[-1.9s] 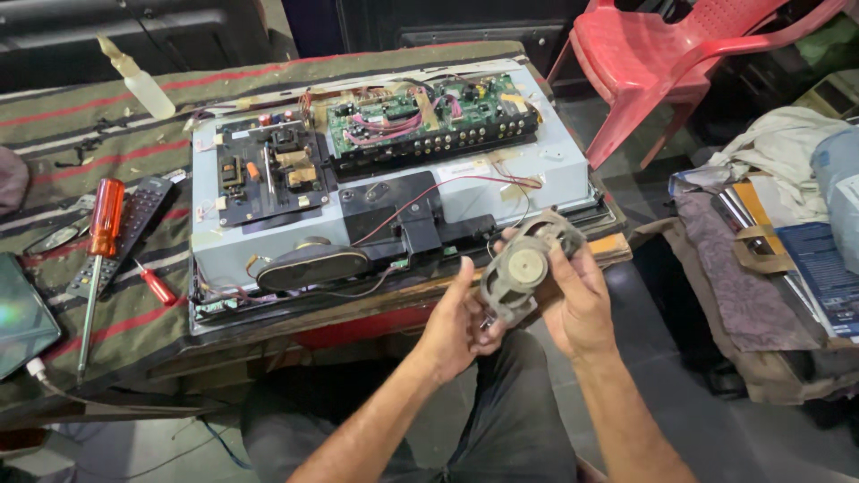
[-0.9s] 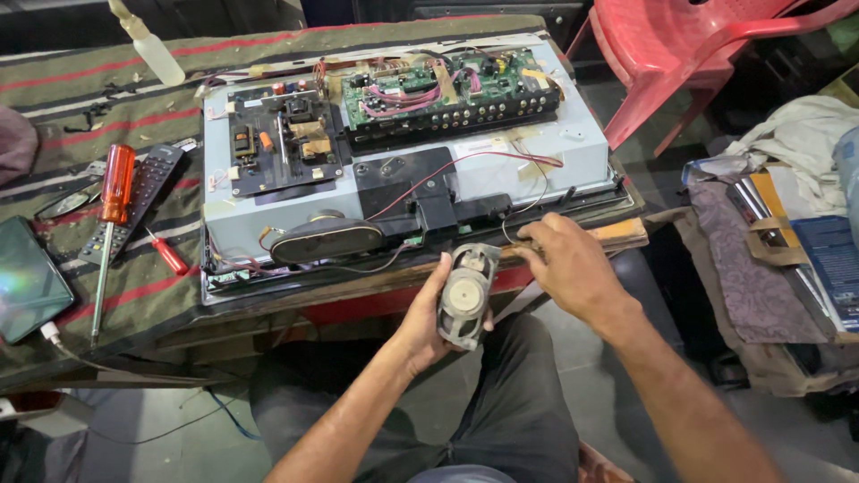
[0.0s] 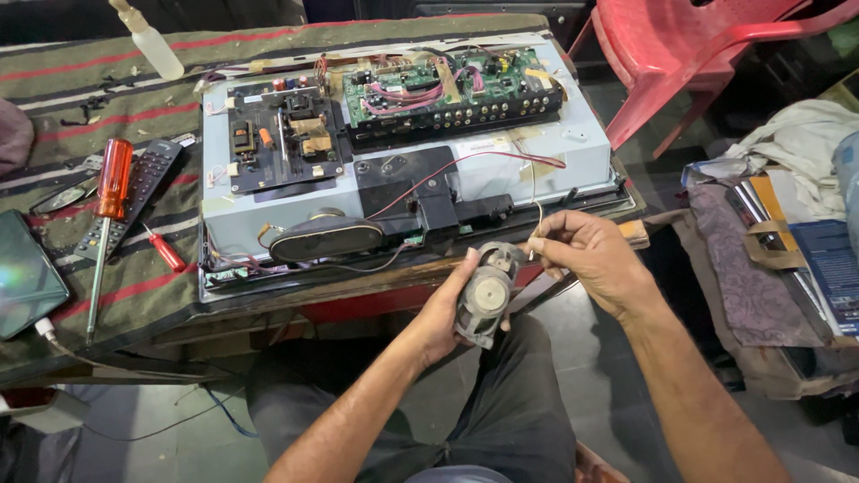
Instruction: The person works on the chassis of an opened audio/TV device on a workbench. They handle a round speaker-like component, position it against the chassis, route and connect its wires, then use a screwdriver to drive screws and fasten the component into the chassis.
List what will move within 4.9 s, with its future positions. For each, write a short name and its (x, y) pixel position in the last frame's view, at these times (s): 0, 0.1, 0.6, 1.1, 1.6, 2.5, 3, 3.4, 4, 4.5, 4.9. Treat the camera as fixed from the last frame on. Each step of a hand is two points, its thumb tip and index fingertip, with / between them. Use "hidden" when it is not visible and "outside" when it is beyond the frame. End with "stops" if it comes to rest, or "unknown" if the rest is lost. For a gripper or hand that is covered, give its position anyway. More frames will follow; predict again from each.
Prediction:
oval speaker with yellow sticker: (487, 294) (490, 295) (501, 293) (501, 291) (504, 286) (506, 285) (505, 285) (504, 282) (502, 282) (501, 284) (507, 287)
left hand: (468, 252)/(508, 289) (473, 252)/(510, 289) (482, 249)/(519, 292) (480, 246)/(520, 288) (482, 241)/(523, 281) (483, 239)/(525, 277) (486, 236)/(523, 281) (485, 237)/(519, 277) (487, 236)/(517, 276) (490, 233)/(518, 278) (498, 240)/(527, 278)
right hand: (540, 243)/(539, 241) (538, 241)/(539, 238) (535, 239)/(540, 232) (532, 237)/(539, 233) (531, 234)/(540, 231) (532, 232)/(540, 231) (532, 235)/(537, 231) (534, 237)/(535, 237) (547, 238)/(533, 239) (557, 259)/(533, 231) (552, 262)/(540, 249)

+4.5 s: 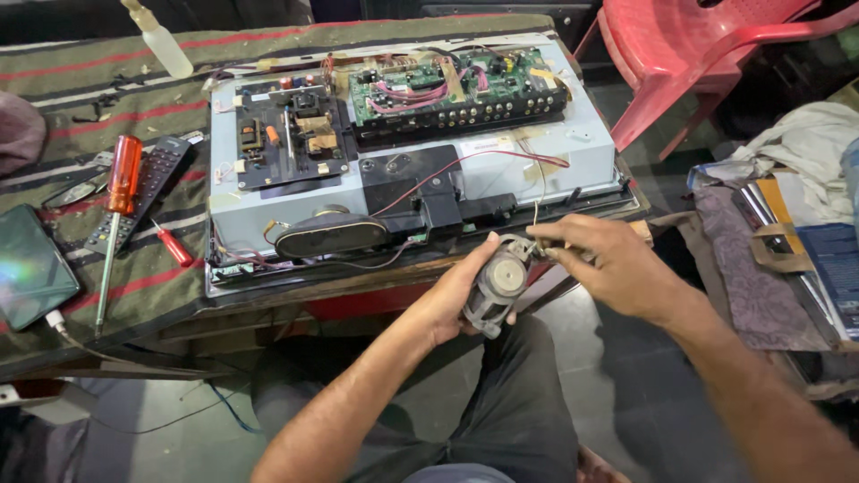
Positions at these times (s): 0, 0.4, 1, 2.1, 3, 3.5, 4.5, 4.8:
oval speaker with yellow sticker: (502, 283) (507, 286) (514, 288) (520, 294) (523, 289) (521, 277) (528, 290) (526, 282)
white and black speaker wire: (537, 205) (539, 202) (542, 202) (546, 204) (543, 203) (545, 199) (549, 206) (554, 196)
left hand: (492, 233)/(518, 277) (499, 240)/(528, 277) (511, 239)/(536, 276) (517, 250)/(541, 283) (526, 247)/(544, 274) (524, 230)/(540, 275) (534, 253)/(547, 284) (530, 236)/(545, 281)
right hand: (558, 259)/(534, 231) (552, 262)/(541, 248) (549, 241)/(548, 239) (547, 251)/(552, 245) (556, 256)/(557, 248) (567, 245)/(556, 236) (562, 260)/(555, 251) (565, 248)/(559, 230)

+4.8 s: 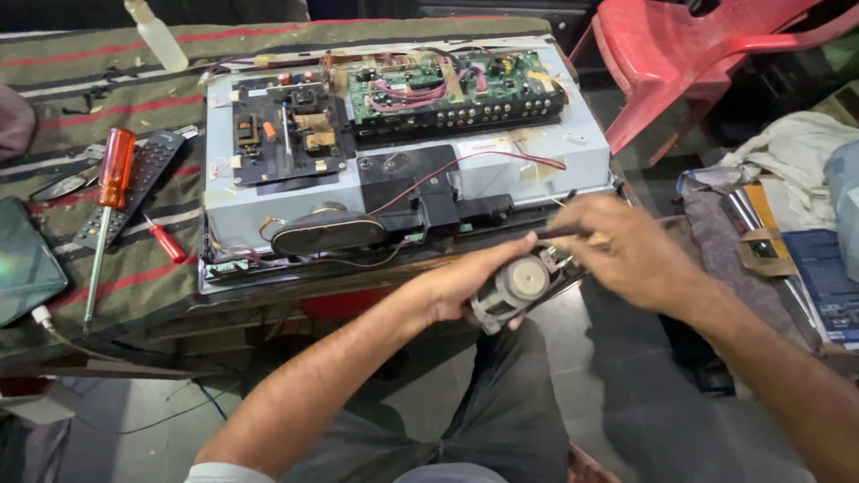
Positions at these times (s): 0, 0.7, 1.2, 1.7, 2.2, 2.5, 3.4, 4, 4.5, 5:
oval speaker with yellow sticker: (522, 282) (572, 239) (581, 208) (567, 192) (553, 198) (553, 201) (548, 208) (542, 211) (529, 223) (503, 235)
white and black speaker wire: (552, 197) (557, 164) (517, 179) (503, 172) (497, 175) (494, 181) (491, 188) (482, 192) (470, 197) (461, 200)
left hand: (526, 236)/(541, 281) (573, 218)/(585, 267) (592, 212)/(587, 241) (503, 234)/(491, 202) (506, 229)/(496, 198) (507, 232)/(497, 201) (498, 230)/(491, 207) (496, 234)/(486, 209) (480, 248)/(475, 217) (447, 258)/(438, 237)
right hand: (562, 249)/(555, 231) (585, 292)/(602, 225) (625, 210)/(607, 182) (604, 186)/(590, 166) (596, 192)/(585, 171) (588, 201)/(579, 178) (592, 219)/(585, 190) (592, 226)/(585, 194) (586, 233)/(595, 209) (569, 237)/(581, 218)

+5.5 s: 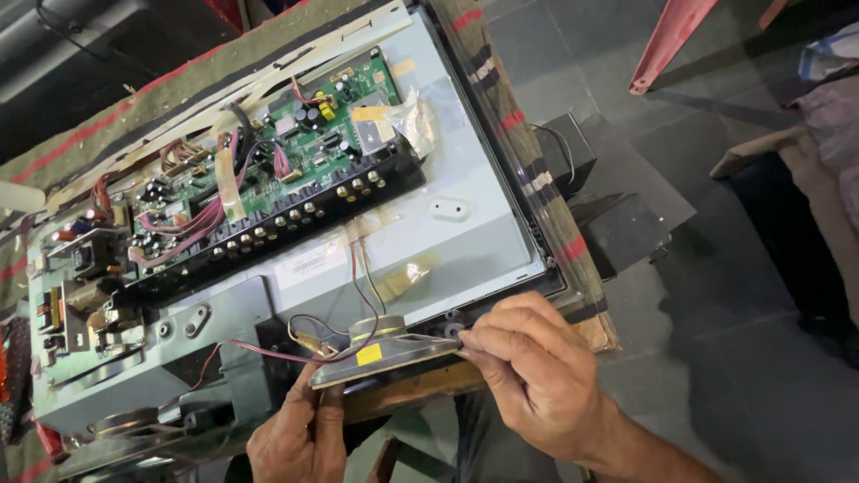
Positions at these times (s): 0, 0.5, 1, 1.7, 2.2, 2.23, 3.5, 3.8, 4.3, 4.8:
oval speaker with yellow sticker: (384, 356) (388, 352) (391, 342) (411, 315) (392, 309) (392, 310) (396, 318) (396, 306) stops
thin red and black wire: (231, 342) (231, 342) (231, 342) (231, 342) (231, 342) (231, 342) (225, 316) (286, 295) (315, 316) (266, 333)
left hand: (338, 381)/(319, 353) (339, 387)/(330, 349) (341, 382)/(333, 344) (327, 365)/(326, 338) (329, 358)/(325, 339) (330, 359)/(327, 339) (334, 375)/(321, 335) (258, 362)/(241, 319) (298, 332)/(303, 328) (241, 355)/(253, 320)
right hand: (463, 347)/(472, 333) (461, 349)/(454, 325) (461, 338)/(455, 316) (479, 301)/(471, 284) (453, 303)/(447, 277) (453, 301)/(447, 276) (347, 322)/(317, 298) (422, 253)/(397, 238) (510, 243)/(487, 230) (512, 165)/(506, 161)

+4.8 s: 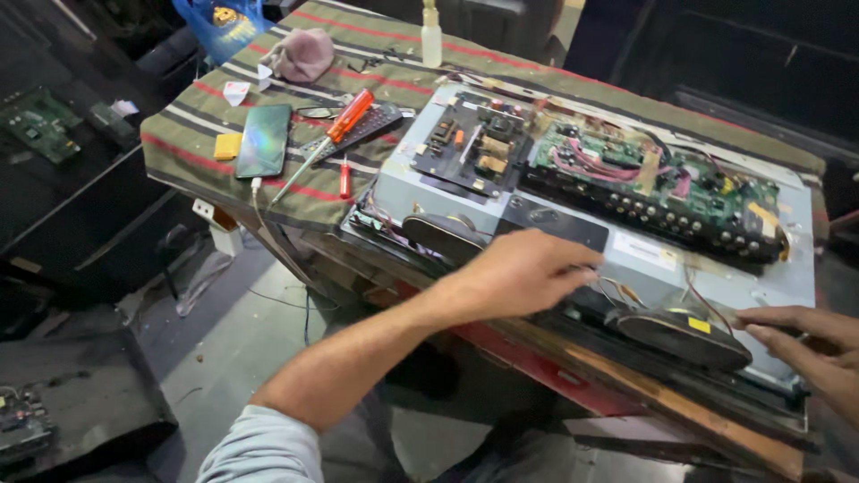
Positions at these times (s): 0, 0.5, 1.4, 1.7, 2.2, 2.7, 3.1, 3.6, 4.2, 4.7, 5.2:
large orange-handled screwdriver: (331, 138) (331, 138) (331, 138) (332, 139) (329, 99) (577, 325) (843, 326) (686, 345) (667, 335) (647, 334) (592, 232)
thin red and black wire: (597, 278) (556, 259) stops
small metal screws: hidden hidden hidden hidden hidden hidden (525, 387) (506, 368) (507, 356) (495, 346) hidden
left hand: (587, 276)/(591, 263) (321, 124)/(315, 123) (327, 130)/(311, 131) (343, 139)/(321, 137) (341, 103)/(330, 112) (557, 343)/(562, 357) (539, 365)/(571, 357) (517, 313)/(550, 335) (516, 299)/(539, 321) (502, 289)/(531, 311) (438, 264)/(483, 276)
right hand: (759, 329)/(746, 323) (769, 322)/(765, 304) (626, 275)/(639, 264) (614, 276)/(632, 263) (628, 246)/(632, 237) (590, 318)/(568, 316) outside/(827, 289) (663, 337)/(676, 307) (648, 325)/(662, 298) (591, 327)/(602, 300) (514, 247)/(509, 243)

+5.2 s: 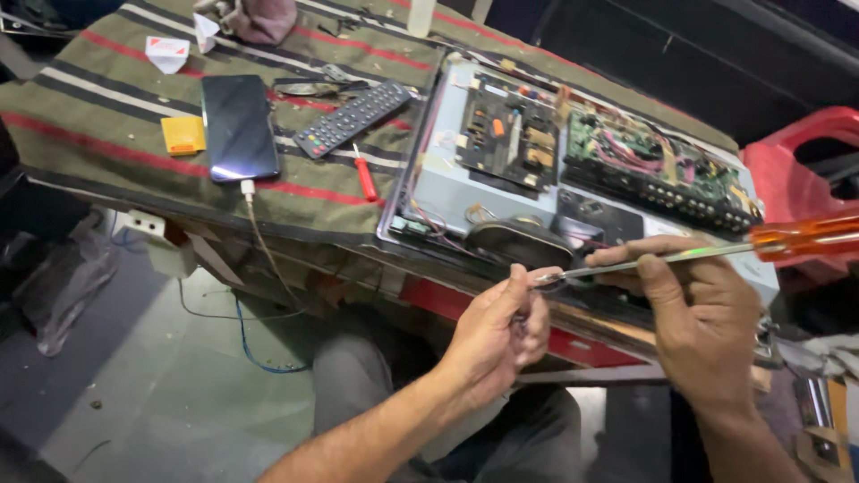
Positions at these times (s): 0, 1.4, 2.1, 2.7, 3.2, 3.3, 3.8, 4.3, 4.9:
large orange-handled screwdriver: (754, 246) (629, 196) (606, 182) (558, 159) (553, 141) stops
left hand: (511, 268)/(557, 275) (490, 298)/(477, 246) (483, 279)/(470, 232) (492, 223)/(493, 214) (496, 213)/(499, 206) (488, 217)/(487, 214) (468, 246)/(466, 232) stops
right hand: (647, 256)/(628, 250) (577, 215)/(572, 208) (534, 212)/(520, 205) (505, 197)/(500, 194) (624, 84)/outside (607, 92)/(613, 5) (596, 58)/outside (608, 42)/outside (609, 45)/outside

